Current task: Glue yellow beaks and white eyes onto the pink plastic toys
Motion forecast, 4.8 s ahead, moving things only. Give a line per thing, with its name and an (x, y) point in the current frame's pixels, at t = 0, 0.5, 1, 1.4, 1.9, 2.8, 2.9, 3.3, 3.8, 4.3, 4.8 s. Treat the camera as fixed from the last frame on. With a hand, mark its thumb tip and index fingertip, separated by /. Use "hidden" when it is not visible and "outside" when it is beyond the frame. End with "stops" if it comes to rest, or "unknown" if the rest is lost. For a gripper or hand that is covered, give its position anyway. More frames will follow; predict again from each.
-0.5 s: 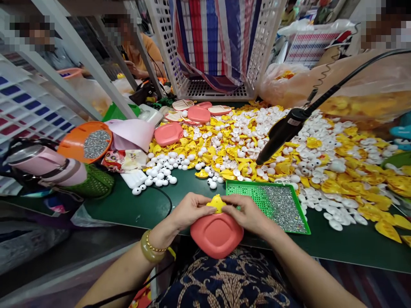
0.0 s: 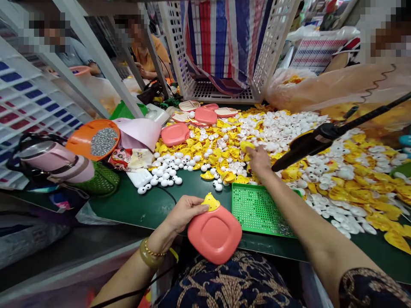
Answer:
pink plastic toy: (215, 234) (214, 226) (219, 220) (228, 220) (227, 211) (224, 209) (230, 217) (232, 217) (240, 231) (250, 234) (251, 234)
yellow plastic duck head piece: (211, 203) (208, 198) (217, 196) (239, 216) (255, 223) (255, 224) (253, 221) (229, 198) (229, 201) (240, 204) (241, 204)
white plastic eye pair: hidden hidden (227, 156) (243, 198) (262, 208) (254, 217) (253, 213) (229, 189) (229, 194) (240, 198) (241, 198)
black electric screwdriver: (306, 145) (306, 145) (306, 145) (306, 145) (306, 145) (306, 145) (306, 145) (306, 145) (335, 164) (301, 185) (296, 186)
left hand: (213, 207)/(214, 208) (211, 203)/(211, 206) (219, 203)/(222, 199) (235, 223)/(239, 210) (246, 227)/(251, 209) (243, 224)/(248, 212) (245, 222)/(247, 212) (238, 208)/(233, 203) (236, 205)/(230, 208) (246, 209)/(241, 212) (248, 210)/(242, 214)
right hand: (251, 155)/(246, 149) (220, 168)/(211, 167) (226, 159)/(224, 156) (247, 195)/(241, 196) (263, 218)/(254, 207) (257, 230)/(249, 209) (253, 228)/(251, 203) (307, 187)/(371, 171) (298, 164)/(304, 148) (278, 189)/(283, 163) (272, 190)/(285, 165)

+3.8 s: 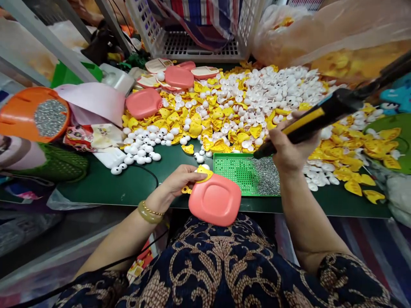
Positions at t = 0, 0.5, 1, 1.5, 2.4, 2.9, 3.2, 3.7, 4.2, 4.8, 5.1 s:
pink plastic toy: (215, 199) (225, 201) (225, 201) (230, 202) (228, 204) (228, 204) (228, 204) (229, 205) (231, 199) stops
yellow plastic duck head piece: (204, 174) (216, 175) (217, 175) (222, 176) (219, 177) (221, 176) (221, 176) (222, 177) (225, 172) stops
white plastic eye pair: (204, 167) (217, 169) (217, 170) (218, 171) (217, 172) (219, 171) (217, 173) (220, 172) (221, 167) hidden hidden
black electric screwdriver: (308, 122) (273, 149) (269, 151) (286, 157) (267, 157) (282, 163) (272, 154) (270, 155) (288, 152) (279, 145) (276, 142)
left hand: (210, 177)/(206, 180) (222, 179)/(218, 183) (224, 180)/(218, 184) (226, 175)/(222, 183) (226, 175)/(217, 183) (227, 176)/(220, 184) (227, 179)/(223, 184) (227, 182)/(225, 182) (229, 176)/(222, 179) (231, 176)/(222, 179) (233, 175)/(218, 179)
right hand: (271, 127)/(281, 108) (249, 156)/(258, 128) (245, 157)/(260, 130) (288, 170)/(287, 128) (240, 182)/(235, 156) (271, 191)/(256, 138) (252, 168)/(256, 143) (248, 166)/(253, 146) (281, 166)/(277, 129) unknown

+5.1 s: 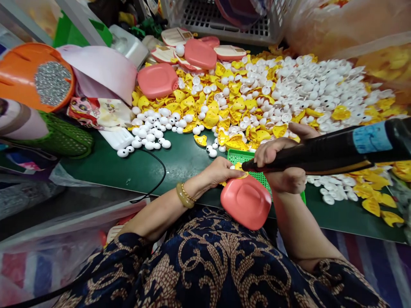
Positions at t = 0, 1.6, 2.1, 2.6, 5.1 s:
black electric screwdriver: (331, 151) (345, 101) stops
pink plastic toy: (200, 54) (200, 54) (200, 54) (199, 50) (287, 123)
right hand: (288, 175)/(292, 131) (258, 150)/(253, 144) (253, 151)/(248, 146) (251, 129)/(248, 123) (248, 172)/(244, 169)

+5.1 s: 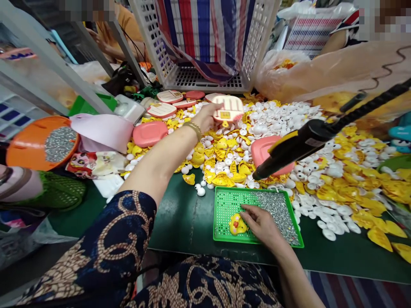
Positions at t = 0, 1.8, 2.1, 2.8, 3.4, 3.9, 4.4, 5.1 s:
pink toy with cream slotted face: (227, 108) (269, 125) stops
pink plastic toy: (150, 133) (150, 133) (154, 148) (224, 154) (224, 150) stops
pink toy with cream slotted face: (162, 110) hidden hidden (221, 135) (202, 218) (233, 259) (232, 304) outside
yellow duck face with red beak: (238, 224) (236, 227) (236, 227) (236, 227) (240, 227) (262, 292) outside hidden
right hand: (242, 212)/(238, 207) (180, 151)/(178, 156) (171, 140)/(168, 145) (277, 207)/(270, 202) (236, 222)/(234, 217) (241, 255)/(229, 251) (259, 256)/(243, 256) (255, 297)/(246, 263)

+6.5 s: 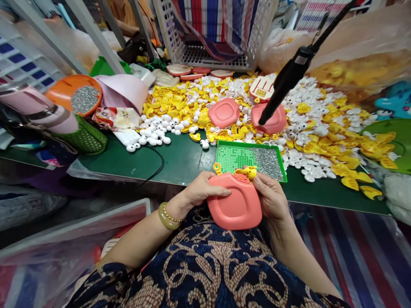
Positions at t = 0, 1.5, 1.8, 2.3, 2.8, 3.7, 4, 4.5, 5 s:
pink toy with cream slotted face: (234, 201) (242, 168) (238, 166) (223, 166) (225, 167) (224, 170) (224, 172) (224, 171) (203, 170)
yellow duck face with red beak: (247, 173) (250, 138) (243, 133) (224, 132) (227, 136) (225, 141) (223, 142) (222, 141) (199, 138)
white plastic eye pair: hidden hidden hidden hidden hidden hidden (299, 138) (252, 145) (231, 109)
left hand: (232, 192)/(228, 189) (246, 156)/(250, 149) (238, 155)/(241, 148) (223, 152)/(225, 148) (226, 154)/(229, 151) (226, 157)/(229, 153) (225, 159)/(229, 155) (225, 158)/(228, 155) (200, 155)/(207, 153)
right hand: (253, 175)/(243, 170) (246, 152)/(244, 146) (264, 145)/(262, 142) (267, 135)/(275, 129) (280, 130)/(279, 132) (275, 140)/(278, 137) (289, 137)/(294, 137) (253, 145)/(257, 145) (233, 116)/(236, 113)

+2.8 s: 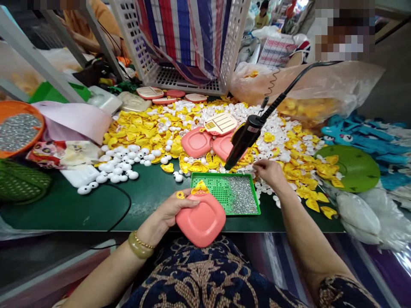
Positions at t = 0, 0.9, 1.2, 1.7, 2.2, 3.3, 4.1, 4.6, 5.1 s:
pink toy with cream slotted face: (200, 218) (201, 220) (201, 222) (200, 224) (176, 225) (189, 230) (198, 234) stops
yellow duck face with red beak: (200, 187) (201, 191) (200, 192) (199, 193) (175, 192) (186, 198) (195, 207) (198, 210) (197, 204)
white plastic eye pair: hidden hidden (271, 173) (229, 184) (205, 151) (182, 155) stops
yellow plastic duck head piece: hidden hidden hidden hidden hidden (212, 193) (199, 201) (205, 205) (203, 202)
left hand: (201, 204)/(205, 194) (201, 207)/(206, 196) (201, 209)/(206, 198) (200, 210)/(204, 200) (172, 209)/(181, 199) (186, 217)/(192, 204) (202, 220)/(205, 208) (202, 214)/(206, 216) (200, 210)/(204, 211)
right hand: (254, 164)/(253, 164) (250, 170)/(254, 167) (262, 170)/(267, 169) (229, 184)/(233, 181) (207, 158)/(211, 152) (213, 195)/(210, 186) (206, 207)/(197, 195) (203, 213)/(204, 207) (202, 211)/(204, 205)

